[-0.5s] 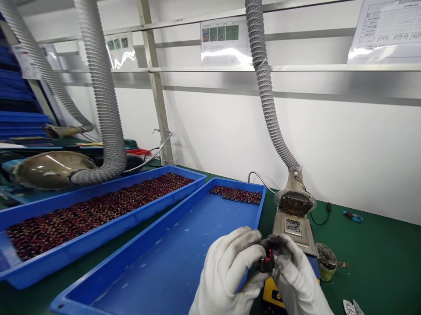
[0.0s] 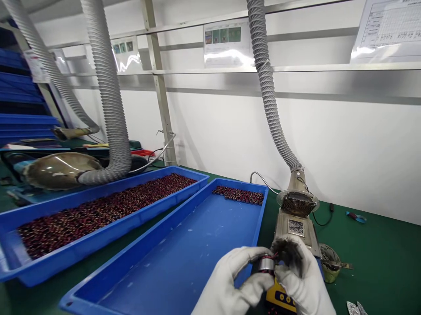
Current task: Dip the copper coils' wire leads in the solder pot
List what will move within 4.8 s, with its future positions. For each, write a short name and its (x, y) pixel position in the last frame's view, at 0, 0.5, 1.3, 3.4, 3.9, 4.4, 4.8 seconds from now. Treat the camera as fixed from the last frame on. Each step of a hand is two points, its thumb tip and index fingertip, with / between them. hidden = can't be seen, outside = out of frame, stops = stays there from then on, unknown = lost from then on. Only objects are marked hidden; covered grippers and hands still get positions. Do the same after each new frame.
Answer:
copper coil with black core: (266, 264) (276, 277) (266, 262) hidden hidden (268, 250) (281, 238)
left hand: (259, 276)/(265, 256) (270, 279)/(277, 266) (252, 263)/(259, 262) unknown
right hand: (273, 270)/(274, 248) (281, 267)/(283, 271) (267, 269)/(264, 251) unknown

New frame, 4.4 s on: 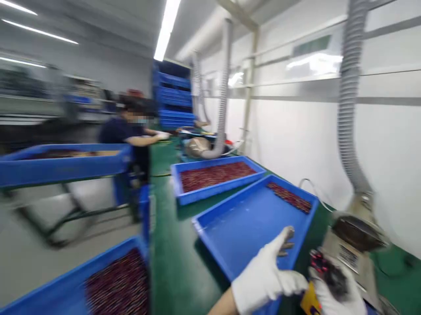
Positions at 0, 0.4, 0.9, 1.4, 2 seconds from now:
copper coil with black core: (320, 263) (339, 261) (335, 253) (342, 260) (332, 261)
left hand: (309, 276)/(304, 239) (341, 257)/(344, 253) (339, 252)/(336, 237) (339, 252)/(337, 240) (334, 249)/(333, 242)
right hand: (319, 275)/(334, 268) (336, 267)/(338, 262) (334, 267)/(335, 262) (339, 267)/(344, 266) (330, 271)/(332, 268)

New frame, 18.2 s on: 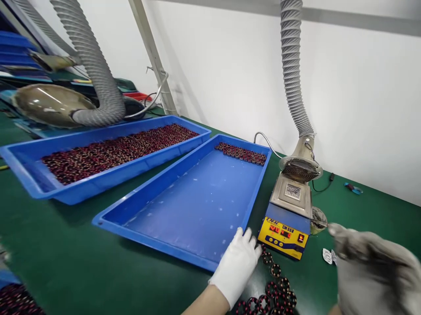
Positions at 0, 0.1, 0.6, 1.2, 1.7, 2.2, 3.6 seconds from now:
copper coil with black core: hidden hidden (268, 226) (285, 199) (282, 203) (278, 197) (274, 199)
left hand: (254, 255)/(259, 248) (253, 251)/(257, 249) (265, 231)/(265, 229) (272, 205)/(286, 194) (277, 205)/(284, 197) (275, 203)/(284, 191) (263, 198)/(267, 193)
right hand: (398, 275)/(373, 254) (346, 246)/(335, 233) (305, 203)/(299, 195) (282, 203)/(289, 194) (305, 195)/(300, 197) (274, 201)/(275, 194) (281, 199)/(277, 194)

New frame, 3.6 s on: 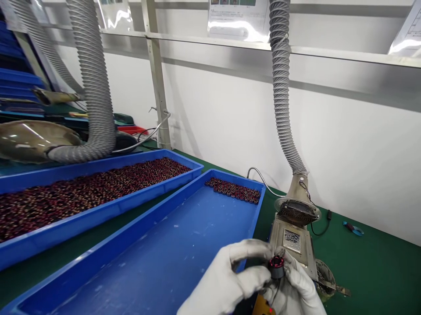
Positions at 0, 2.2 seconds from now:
left hand: (263, 265)/(268, 257) (257, 246)/(255, 230)
right hand: (286, 268)/(280, 256) (269, 276)/(272, 288)

